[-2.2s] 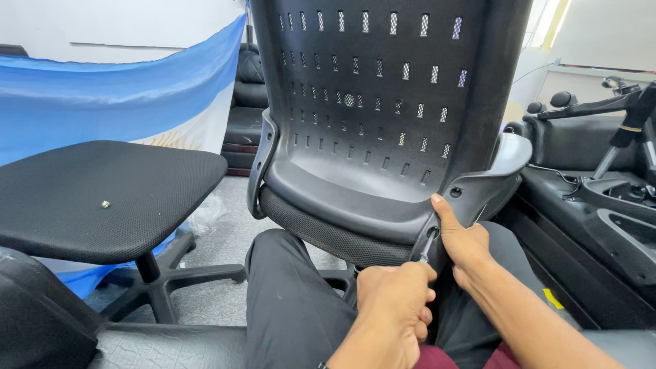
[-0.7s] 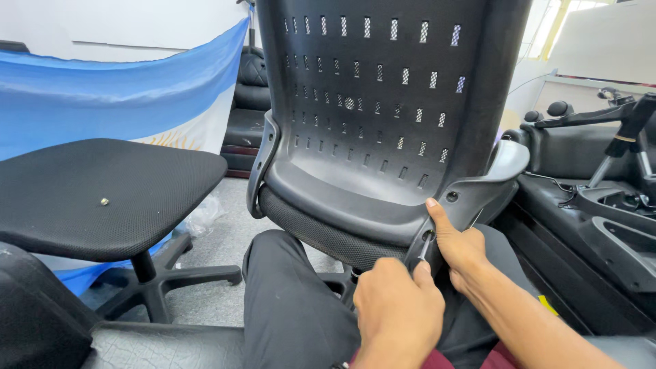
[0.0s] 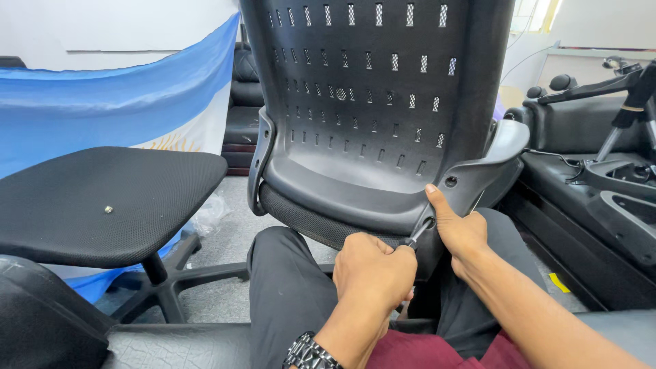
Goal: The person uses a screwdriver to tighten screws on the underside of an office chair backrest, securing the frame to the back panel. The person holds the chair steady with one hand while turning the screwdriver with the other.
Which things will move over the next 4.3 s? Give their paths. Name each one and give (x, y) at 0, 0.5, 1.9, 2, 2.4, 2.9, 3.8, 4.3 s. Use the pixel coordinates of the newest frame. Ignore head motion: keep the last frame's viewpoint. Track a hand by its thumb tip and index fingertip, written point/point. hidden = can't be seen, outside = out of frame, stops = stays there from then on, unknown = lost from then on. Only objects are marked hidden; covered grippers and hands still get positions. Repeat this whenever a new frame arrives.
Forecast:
black office chair with perforated backrest: (386, 136) (386, 138) (408, 144) stops
black-handled screwdriver: (409, 243) (404, 239) (389, 241) (387, 235) (389, 233) (398, 244) (394, 250) (392, 240)
left hand: (401, 257)/(398, 278) (399, 246)/(392, 263) (387, 246)/(380, 244) (382, 246)/(375, 240) (379, 246)/(378, 243) (394, 265)/(384, 271) (395, 239)/(399, 255) (389, 253)/(376, 258)
right hand: (430, 189)/(461, 221) (424, 187)/(451, 220) (430, 194)/(472, 228) (430, 194)/(468, 225) (429, 200)/(436, 216) stops

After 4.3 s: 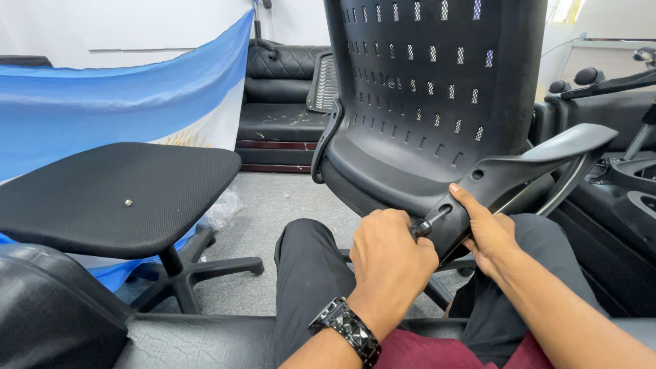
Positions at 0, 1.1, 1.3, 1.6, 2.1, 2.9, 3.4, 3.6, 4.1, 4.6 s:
black-handled screwdriver: (421, 229) (427, 237) (428, 236) (430, 235) (430, 232) (441, 235) (437, 228) (444, 230) (432, 230) (431, 231)
left hand: (419, 242)/(405, 247) (424, 241)/(418, 254) (426, 241)/(417, 256) (429, 237)/(419, 256) (434, 256)/(416, 254) (443, 217)/(445, 246) (441, 239)/(425, 252) (451, 250)/(437, 254) (428, 239)/(418, 250) (420, 227)/(421, 242)
right hand: (455, 190)/(458, 206) (446, 211)/(484, 215) (455, 224)/(504, 198) (438, 229)/(439, 216) (443, 221)/(453, 197) (452, 219)/(466, 221) (444, 217)/(467, 224) (443, 217)/(466, 226) (444, 216)/(466, 223) (446, 215)/(461, 224)

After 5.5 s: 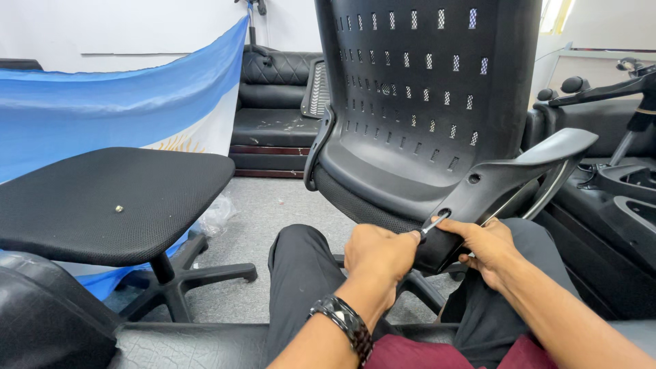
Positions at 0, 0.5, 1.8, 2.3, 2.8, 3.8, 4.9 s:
black-handled screwdriver: (421, 234) (421, 226) (423, 233) (426, 233) (430, 236) (431, 239) (434, 248)
left hand: (412, 239)/(403, 256) (420, 233)/(405, 239) (421, 234)/(416, 249) (416, 246)/(409, 243) (427, 255)/(416, 257) (431, 260)/(425, 254) (432, 242)/(432, 257)

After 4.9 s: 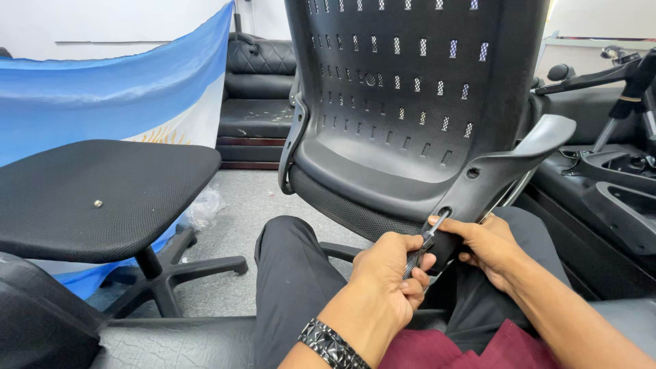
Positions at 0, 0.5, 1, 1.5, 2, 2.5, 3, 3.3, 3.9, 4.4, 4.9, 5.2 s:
black-handled screwdriver: (422, 245) (429, 236) (423, 228) (417, 236) (419, 240) (419, 239) (418, 238) (421, 235) (421, 241) (423, 237) (415, 239) (421, 238)
left hand: (421, 238)/(420, 254) (435, 245)/(422, 255) (419, 248)/(408, 249) (427, 240)/(411, 254) (419, 231)/(416, 246) (423, 245)/(400, 248) (420, 253)/(407, 255) (424, 253)/(410, 259) (416, 235)/(415, 252) (424, 233)/(412, 240) (415, 250)/(402, 254) (406, 244)/(413, 258)

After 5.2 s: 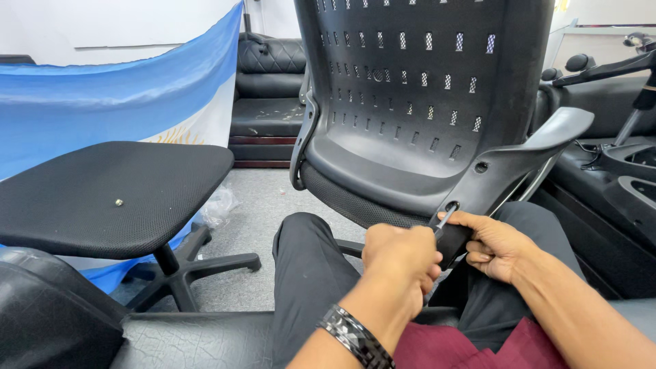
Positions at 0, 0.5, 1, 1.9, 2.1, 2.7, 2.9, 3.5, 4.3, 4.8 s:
black-handled screwdriver: (436, 233) (430, 230) (437, 228) (428, 238) (428, 228) (424, 232) (429, 233) (422, 222) (432, 224) (426, 232)
left hand: (420, 239)/(428, 253) (433, 239)/(418, 236) (440, 248)/(429, 246) (424, 225)/(440, 238) (425, 243)/(414, 245) (410, 226)/(416, 244) (415, 235)/(419, 252) (425, 232)/(408, 222) (432, 242)/(420, 241) (416, 237)/(412, 253)
right hand: (448, 213)/(449, 220) (447, 213)/(448, 216) (447, 214)/(447, 217) (445, 212)/(448, 217) (447, 213)/(446, 214) (449, 212)/(443, 213) (449, 211)/(447, 214) (450, 213)/(446, 213) (447, 211)/(467, 221) (447, 214)/(447, 217)

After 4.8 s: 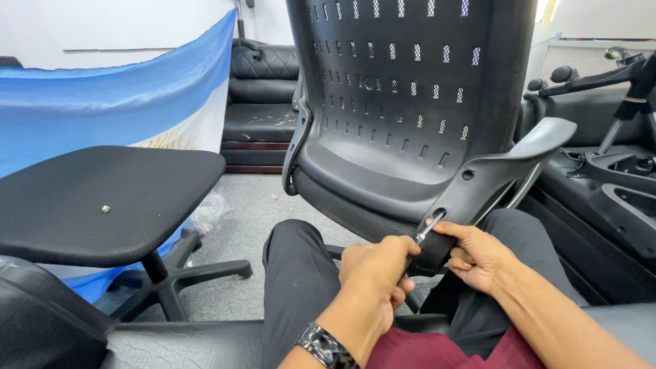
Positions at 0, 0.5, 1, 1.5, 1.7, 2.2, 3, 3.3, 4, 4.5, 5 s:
left hand: (407, 247)/(403, 263) (410, 237)/(403, 249) (413, 254)/(404, 265) (424, 249)/(409, 253) (406, 239)/(402, 256) (421, 249)/(407, 250) (422, 237)/(405, 260) (400, 232)/(405, 256) (406, 246)/(392, 260) (405, 237)/(400, 253) (411, 228)/(401, 245)

